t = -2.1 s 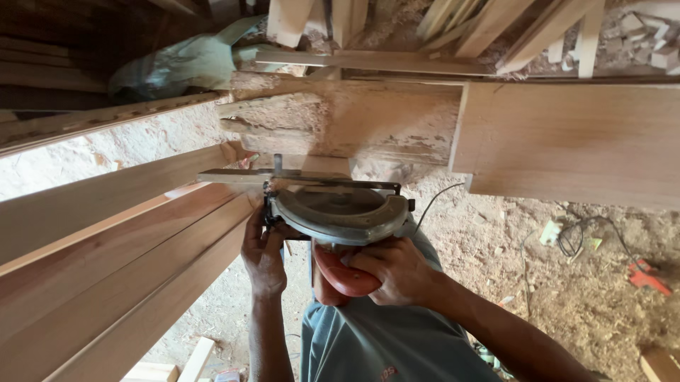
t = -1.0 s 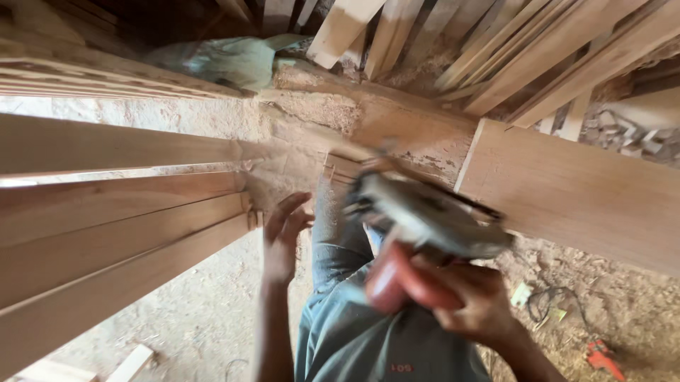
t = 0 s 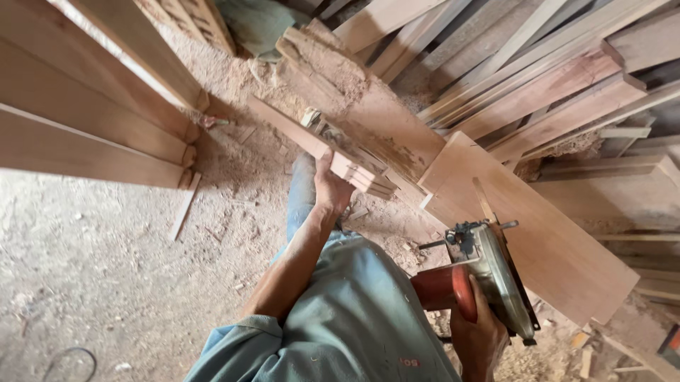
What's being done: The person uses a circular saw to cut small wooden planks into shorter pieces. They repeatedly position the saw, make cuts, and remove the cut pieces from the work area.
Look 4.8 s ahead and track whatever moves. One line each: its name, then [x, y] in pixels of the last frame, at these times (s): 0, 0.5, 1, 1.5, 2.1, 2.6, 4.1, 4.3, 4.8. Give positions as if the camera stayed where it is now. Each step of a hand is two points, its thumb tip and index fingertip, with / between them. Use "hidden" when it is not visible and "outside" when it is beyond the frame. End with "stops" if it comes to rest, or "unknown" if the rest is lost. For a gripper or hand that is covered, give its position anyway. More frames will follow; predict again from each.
circular saw with red handle: [480, 281] [485, 268] [472, 276] [462, 286] [442, 249] [386, 203] [360, 191] [351, 187] [339, 181]
narrow wooden plank with slotted ends: [324, 149] [295, 126] [328, 150] [341, 144] [335, 142] [332, 153] stops
left hand: [327, 153]/[335, 142] [325, 149]/[309, 130] [307, 140]/[326, 142] [315, 126]/[338, 120] [311, 119]/[339, 127] [335, 180]/[328, 157] [307, 165]/[304, 147] [300, 161]/[298, 143] [285, 155]/[284, 137]
right hand: [459, 299]/[471, 279] [461, 290]/[472, 264] [455, 294]/[460, 272] [442, 300]/[448, 281] [433, 281]/[442, 255] [395, 244]/[393, 212] [368, 227]/[370, 212] [357, 229]/[359, 210] [342, 223]/[345, 197]

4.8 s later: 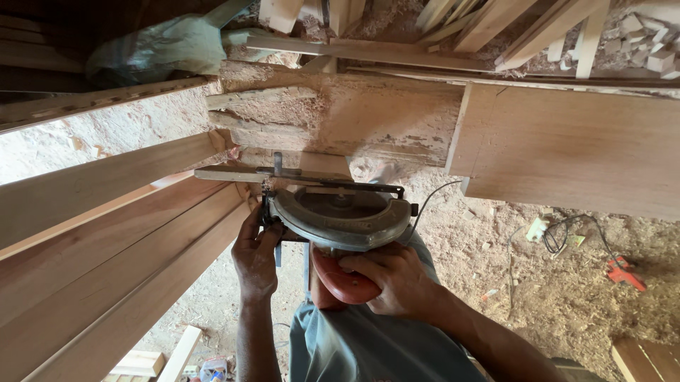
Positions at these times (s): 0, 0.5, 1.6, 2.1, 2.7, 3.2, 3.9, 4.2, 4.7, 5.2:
circular saw with red handle: [338, 228] [324, 234] [522, 276] [539, 273] [398, 238] [377, 229] [362, 231] [357, 230] [344, 230] [331, 229]
narrow wooden plank with slotted ends: [321, 164] [321, 164] [329, 167] [310, 150] [320, 170] stops
left hand: [276, 227]/[265, 204] [261, 231]/[251, 205] [316, 161]/[320, 160] [289, 131]/[294, 139] [326, 222]/[309, 192] [315, 224]/[304, 198] [301, 228]/[294, 203] [294, 226]/[285, 203] [283, 225]/[273, 203] [268, 228]/[260, 202]
right hand: [359, 286]/[346, 266] [342, 295]/[320, 268] [495, 315]/[487, 297] [504, 310]/[500, 293] [415, 301]/[396, 276] [398, 284]/[388, 269] [385, 292]/[374, 275] [379, 293]/[366, 274] [369, 297]/[353, 272] [348, 293]/[336, 272]

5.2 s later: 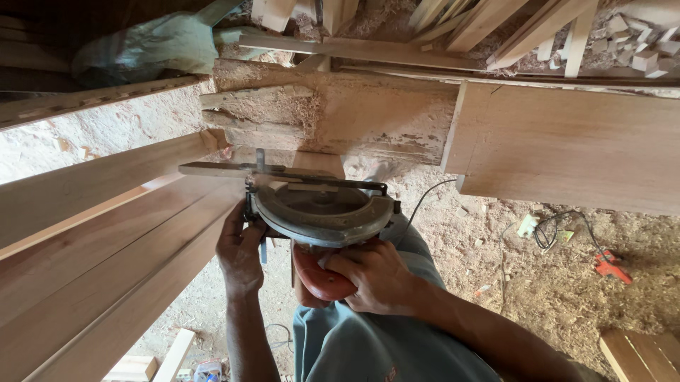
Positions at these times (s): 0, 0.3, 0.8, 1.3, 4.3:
circular saw with red handle: [321, 225] [300, 224] [429, 232] [506, 234] hidden
narrow wooden plank with slotted ends: [317, 163] [317, 163] [317, 163] [317, 163] [299, 213]
left hand: [258, 224]/[249, 199] [239, 220]/[226, 195] [377, 263]/[351, 230] [489, 268]/[542, 247] [276, 209]/[301, 200]
right hand: [338, 288]/[326, 267] [319, 278]/[305, 260] [421, 286]/[411, 268] [479, 294]/[472, 274] unknown

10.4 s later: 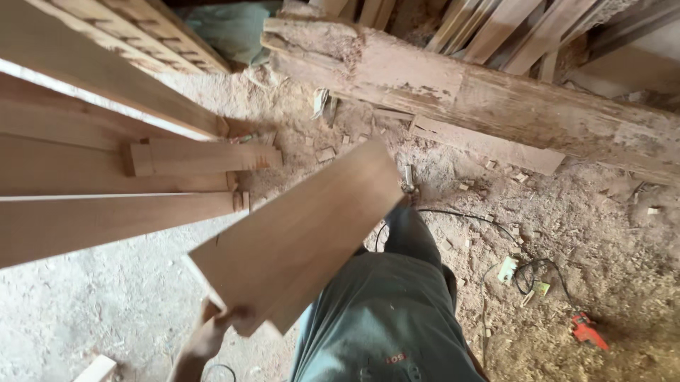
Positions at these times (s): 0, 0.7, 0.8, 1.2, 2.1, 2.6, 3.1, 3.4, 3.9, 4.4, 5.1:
circular saw with red handle: hidden hidden hidden [487, 276] [536, 295] [557, 283] [542, 214] [498, 173] [431, 159] [428, 157] [399, 149]
wide wooden board with notched corners: [297, 236] [321, 181] [327, 177] [371, 136] [363, 113] [365, 108] [363, 101] stops
left hand: [245, 315]/[249, 296] [319, 227]/[322, 224] [334, 212]/[337, 212] [399, 129]/[365, 138] [384, 102]/[352, 117] [388, 101]/[354, 114] [352, 107]/[318, 98] [276, 117]/[255, 105] [373, 145]/[357, 121] [368, 142]/[362, 120] [344, 139]/[343, 120]

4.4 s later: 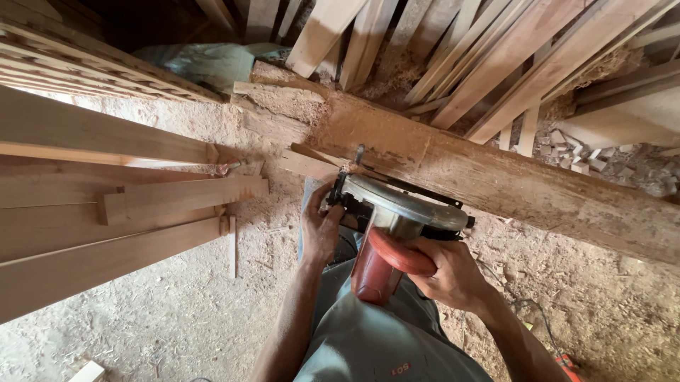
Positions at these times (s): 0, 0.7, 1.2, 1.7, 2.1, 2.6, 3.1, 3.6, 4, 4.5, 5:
circular saw with red handle: [395, 228] [367, 220] [354, 214] [347, 209] [341, 212] [334, 206] [329, 206] [321, 202] [311, 200] [306, 200] [475, 218]
left hand: [338, 209]/[332, 183] [314, 205]/[313, 182] [301, 199]/[301, 176] [291, 194]/[291, 174] [284, 196]/[283, 177] [281, 185]/[281, 167] [274, 187]/[273, 167] [267, 185]/[267, 168] [257, 185]/[255, 166] [211, 192]/[199, 164] [364, 209]/[365, 188]
right hand: [405, 268]/[407, 246] [375, 262]/[373, 243] [361, 254]/[354, 235] [348, 252]/[343, 229] [344, 259]/[338, 233] [338, 257]/[331, 230] [331, 257]/[324, 230] [322, 251]/[316, 224] [309, 249]/[306, 224] [318, 250]/[310, 226] [467, 263]/[476, 229]

